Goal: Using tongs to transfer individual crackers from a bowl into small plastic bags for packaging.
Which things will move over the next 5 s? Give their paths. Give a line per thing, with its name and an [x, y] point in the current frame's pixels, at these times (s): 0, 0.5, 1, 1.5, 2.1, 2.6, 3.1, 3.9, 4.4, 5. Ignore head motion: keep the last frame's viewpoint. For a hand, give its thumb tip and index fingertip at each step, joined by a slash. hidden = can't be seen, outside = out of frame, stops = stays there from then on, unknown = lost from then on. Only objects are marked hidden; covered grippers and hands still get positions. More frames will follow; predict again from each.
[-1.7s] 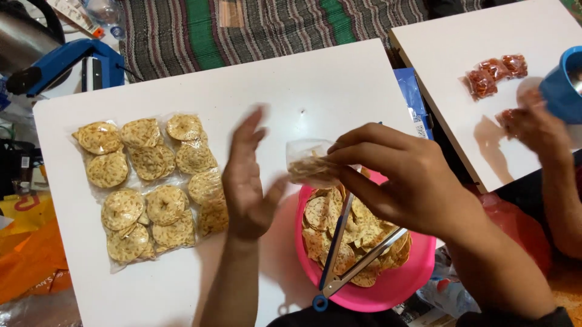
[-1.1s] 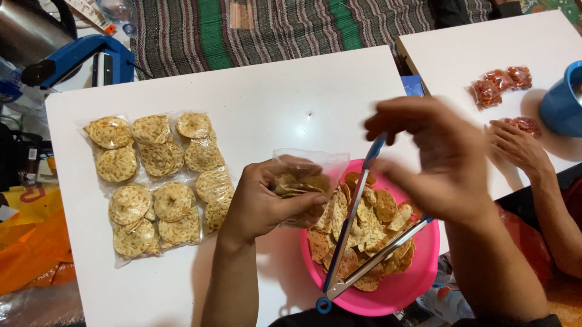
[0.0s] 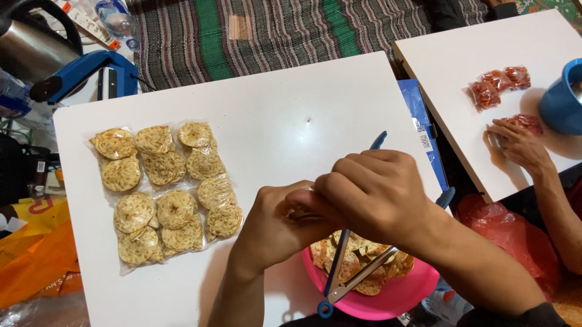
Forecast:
clear bag filled with crackers: [302, 213] [330, 215] [323, 233] [328, 231] [326, 214] [343, 210] [310, 216] [266, 159] [242, 143] [236, 144]
left hand: [341, 224]/[331, 217] [350, 242]/[353, 206] [338, 254]/[336, 235] [340, 252]/[338, 228] [342, 232]/[332, 200] [359, 240]/[356, 224] [340, 238]/[302, 200] [134, 192]/[133, 176] [92, 212]/[101, 193] [89, 218]/[91, 194]
right hand: [300, 188]/[332, 193] [343, 181]/[373, 191] [348, 248]/[332, 237] [350, 208]/[357, 208] [345, 221]/[342, 199] [365, 180]/[362, 199] [355, 252]/[325, 204] [271, 138]/[272, 135] [240, 118]/[251, 130] [251, 172]/[228, 112]

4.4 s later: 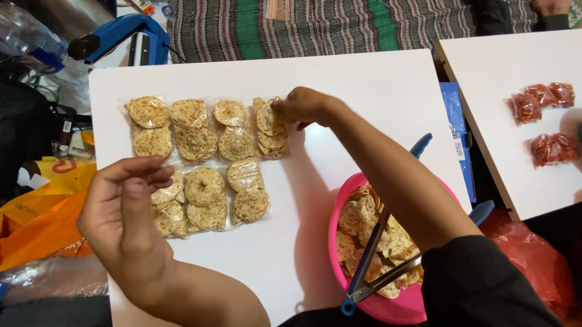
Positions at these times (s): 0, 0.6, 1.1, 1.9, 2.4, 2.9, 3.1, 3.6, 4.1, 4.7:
clear bag filled with crackers: [271, 128] [265, 128] [274, 114] [254, 130] [298, 166] [297, 173] [295, 171] [291, 169] [289, 173] [290, 158]
left hand: [139, 179]/[145, 161] [137, 185]/[137, 161] [170, 168]/[162, 149] [267, 150]/[266, 135] [295, 154]/[299, 142] [315, 165]/[303, 127] [309, 167]/[296, 137] [307, 167]/[293, 139] [303, 158]/[278, 121] [284, 147]/[235, 107]
right hand: [273, 103]/[280, 116] [277, 158]/[261, 94] [277, 115]/[292, 117] [282, 160]/[277, 136] [297, 164]/[290, 139] [316, 138]/[313, 127] [322, 132]/[318, 122] [320, 138]/[315, 126] [320, 148]/[309, 146] [328, 147]/[312, 140]

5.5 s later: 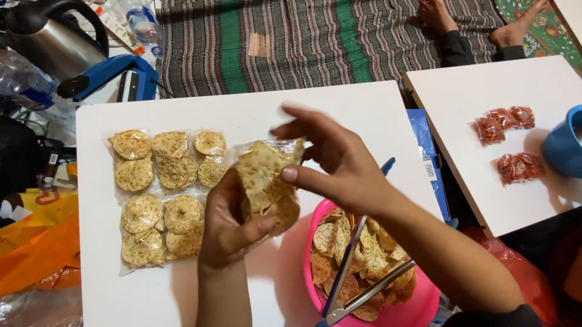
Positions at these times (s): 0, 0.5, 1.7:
clear bag filled with crackers: [268, 186] [260, 173] [252, 180]
left hand: [269, 219]/[268, 161] [259, 191]/[221, 139] [82, 218]/[31, 199]
right hand: [285, 177]/[283, 116] [267, 175]/[261, 153] [255, 99]/[268, 57]

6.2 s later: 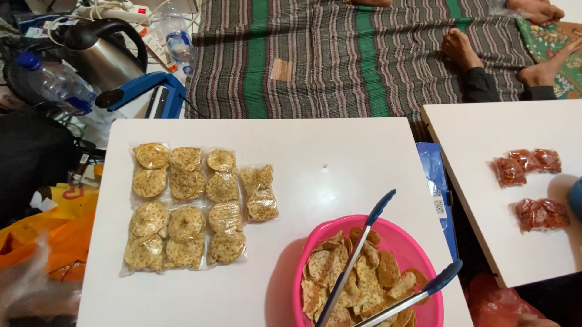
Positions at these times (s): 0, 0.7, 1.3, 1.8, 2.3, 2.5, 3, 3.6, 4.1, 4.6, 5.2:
small clear plastic bag: hidden [294, 140] [282, 198] [295, 198] [329, 238] [325, 236] [334, 206] [348, 202] [316, 163] [334, 208] [318, 201]
right hand: [455, 54]/[455, 54] [355, 259]/[371, 201] [337, 244]/[334, 230] [336, 253]/[333, 233] [346, 243]/[345, 241] [347, 247]/[339, 240] [338, 240]/[339, 235] [336, 241]/[340, 227] [345, 226]/[347, 225] [326, 261]/[335, 233] [353, 227]/[359, 220]

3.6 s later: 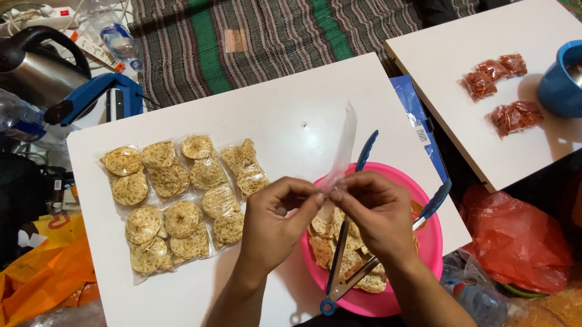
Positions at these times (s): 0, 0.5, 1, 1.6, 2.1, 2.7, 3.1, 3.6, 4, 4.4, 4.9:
blue-tipped metal tongs: [346, 223] [346, 223] [346, 223] [346, 223] [346, 223] [346, 223] [346, 223] [346, 223] [410, 239] [508, 230] [464, 193]
small clear plastic bag: [339, 159] [299, 127] [327, 168] [310, 165] [310, 170] [328, 189] [320, 202] [280, 195] stops
left hand: [319, 201]/[319, 193] [313, 184]/[320, 181] [312, 200]/[296, 181] [321, 194]/[311, 186] [306, 193]/[305, 192] [331, 214]/[330, 186] [330, 209]/[323, 183] [298, 199]/[281, 172] [295, 198]/[275, 170] stops
right hand: [335, 199]/[337, 185] [341, 184]/[344, 182] [330, 221]/[333, 192] [350, 182]/[354, 175] [337, 188]/[344, 187] [350, 190]/[346, 184] [348, 213]/[346, 195] [398, 239]/[343, 202] [419, 268]/[397, 222] [543, 257]/[555, 210] [456, 191]/[471, 184]

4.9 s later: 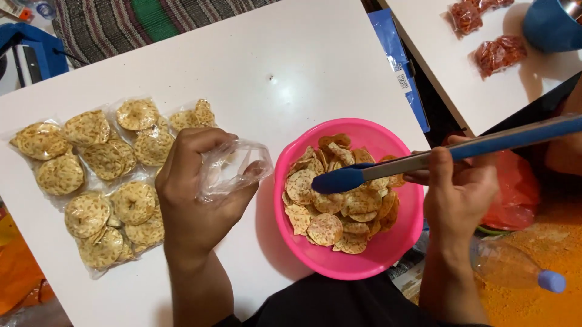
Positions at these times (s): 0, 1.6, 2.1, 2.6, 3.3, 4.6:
blue-tipped metal tongs: [450, 153] [471, 233] [466, 245] [445, 222] [447, 206] [406, 175]
small clear plastic bag: [234, 169] [269, 178] [273, 209] [294, 196] hidden [282, 177]
round speckled cracker: hidden [310, 184] [306, 211] [304, 193] hidden [258, 176]
left hand: [260, 172]/[228, 139] [288, 191]/[278, 159] [290, 234]/[298, 187] [310, 211]/[319, 181] [329, 168]/[322, 156] [294, 246]/[192, 149]
right hand: [437, 148]/[452, 138] [555, 225]/[549, 249] [579, 284]/[558, 225] [547, 280]/[560, 199] [534, 230]/[552, 180] [468, 171]/[435, 156]

